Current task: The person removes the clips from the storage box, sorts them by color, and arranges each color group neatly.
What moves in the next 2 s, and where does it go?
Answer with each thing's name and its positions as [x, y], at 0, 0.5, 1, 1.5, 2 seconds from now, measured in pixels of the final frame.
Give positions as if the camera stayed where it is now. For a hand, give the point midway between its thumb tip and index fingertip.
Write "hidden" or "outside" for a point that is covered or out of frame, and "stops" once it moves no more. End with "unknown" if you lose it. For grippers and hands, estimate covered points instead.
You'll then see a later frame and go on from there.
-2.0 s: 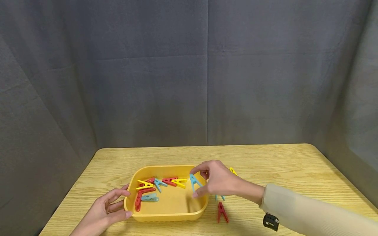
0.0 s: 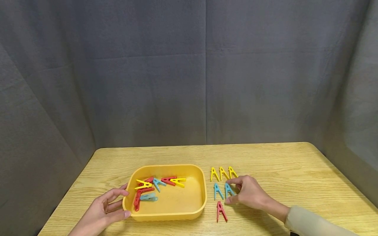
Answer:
right hand: [223, 188] [223, 187] [222, 187] [221, 182] [195, 178]

